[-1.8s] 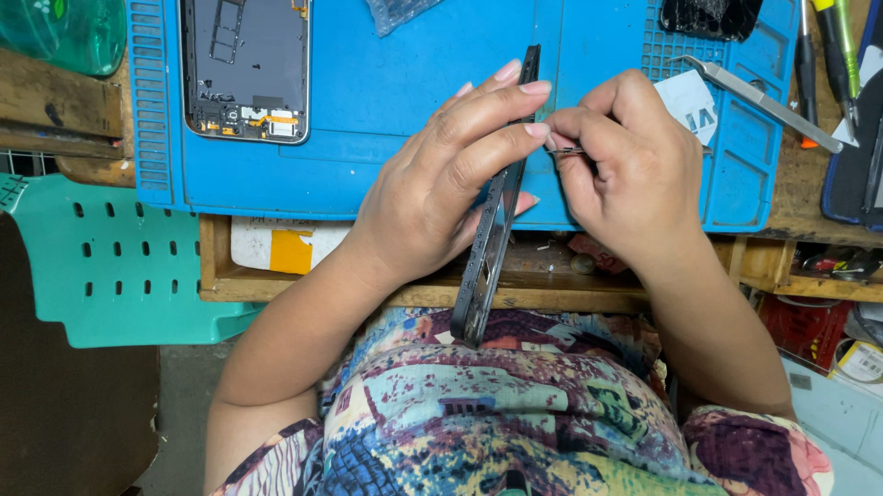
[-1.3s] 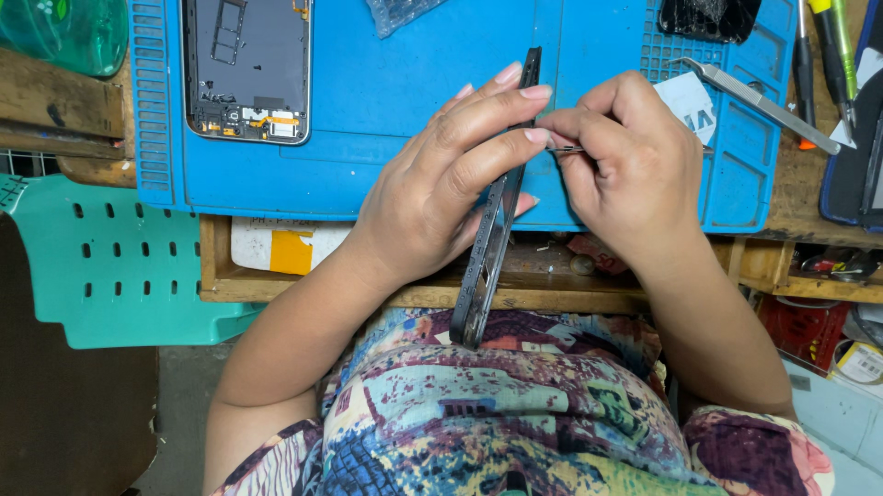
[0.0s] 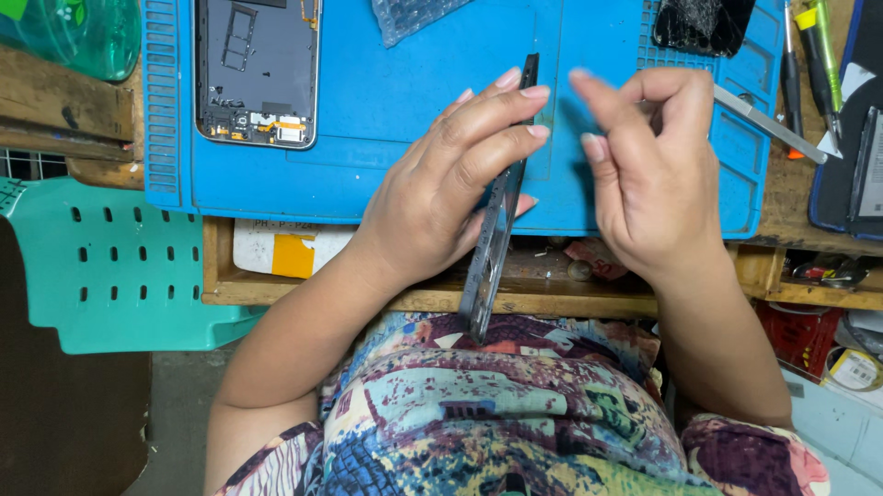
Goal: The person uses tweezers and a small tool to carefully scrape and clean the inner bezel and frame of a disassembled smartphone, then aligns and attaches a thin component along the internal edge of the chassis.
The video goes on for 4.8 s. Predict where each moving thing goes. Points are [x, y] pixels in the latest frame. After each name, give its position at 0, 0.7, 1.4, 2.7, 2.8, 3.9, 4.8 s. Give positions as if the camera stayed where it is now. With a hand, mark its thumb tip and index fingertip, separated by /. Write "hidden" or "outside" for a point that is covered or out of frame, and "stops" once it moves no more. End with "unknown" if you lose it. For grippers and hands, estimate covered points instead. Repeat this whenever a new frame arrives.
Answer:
left hand: [532, 204]/[539, 134] [534, 199]/[539, 141] [533, 198]/[546, 134] [537, 210]/[537, 128] [537, 212]/[539, 130] [537, 202]/[542, 127] [545, 205]/[531, 116]
right hand: [586, 128]/[584, 90] [562, 130]/[555, 123] [561, 131]/[553, 121] [554, 135]/[560, 133] [552, 138]/[559, 136] [553, 143]/[546, 131] [566, 147]/[553, 137]

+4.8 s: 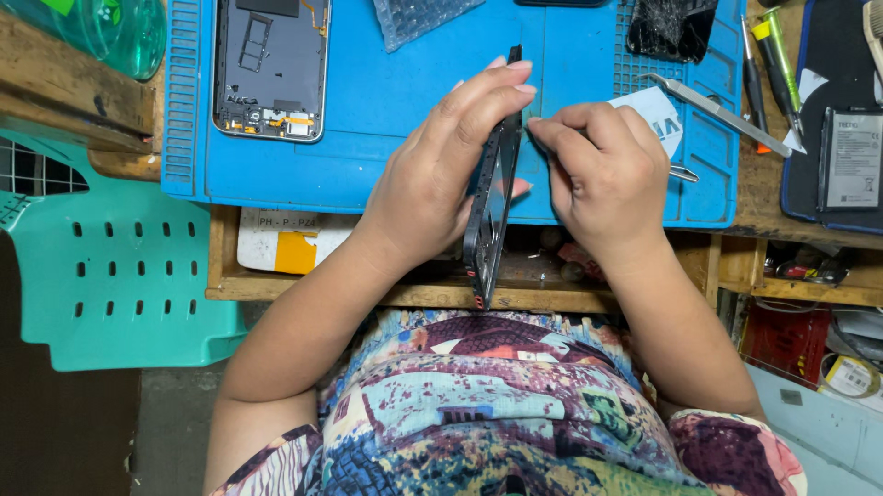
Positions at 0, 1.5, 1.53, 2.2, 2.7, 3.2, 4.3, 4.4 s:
slim metal utility knife: [680, 172] [688, 165] [687, 163] [687, 159] [684, 153] [694, 137] [699, 142] [698, 144]
left hand: [533, 187]/[518, 100] [526, 187]/[528, 114] [526, 187]/[529, 115] [531, 183]/[521, 105] stops

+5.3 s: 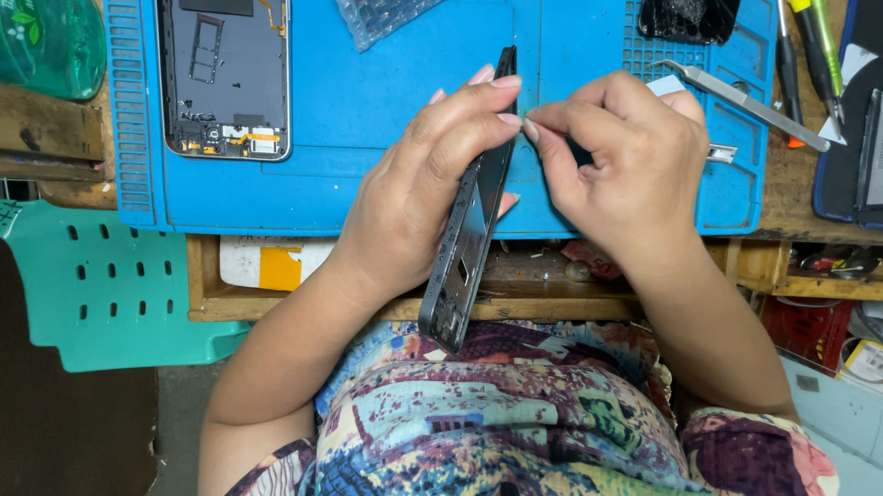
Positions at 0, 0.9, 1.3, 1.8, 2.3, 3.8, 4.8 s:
left hand: [520, 199]/[508, 121] [520, 197]/[508, 119] [521, 198]/[507, 116] [522, 196]/[505, 118] [522, 192]/[498, 119] [521, 192]/[503, 128] [517, 194]/[517, 140]
right hand: [542, 131]/[541, 130] [538, 133]/[533, 129] [539, 132]/[530, 129] [545, 129]/[544, 127] [565, 140]/[536, 133] [552, 149]/[532, 141] [550, 142]/[538, 139]

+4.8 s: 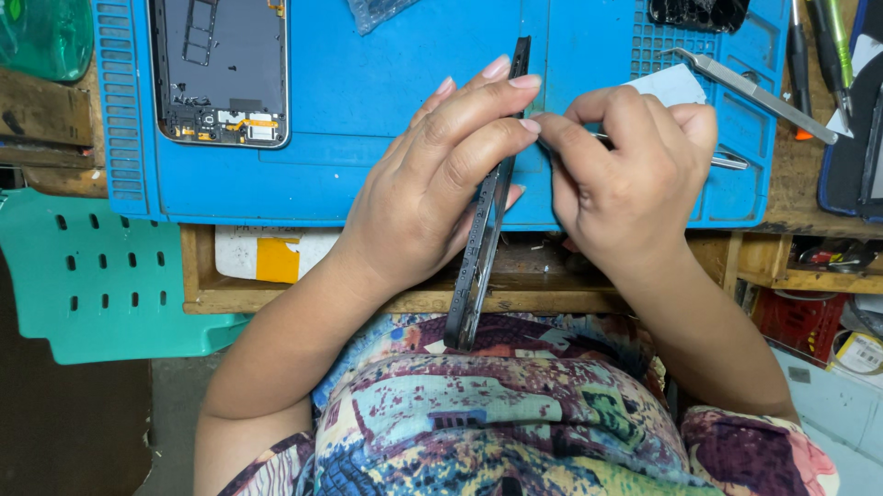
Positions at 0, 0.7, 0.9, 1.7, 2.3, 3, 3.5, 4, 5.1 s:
slim metal utility knife: [726, 161] [725, 156] [726, 157] [726, 148] [643, 134] [643, 141] [643, 141] [642, 144] [638, 151]
right hand: [559, 134]/[547, 131] [572, 138]/[547, 126] [566, 135]/[546, 126] [560, 141]/[541, 139] [552, 123]/[558, 104] [544, 125]/[547, 113] [544, 127]/[545, 120] [545, 129]/[550, 125] [541, 131]/[549, 127]

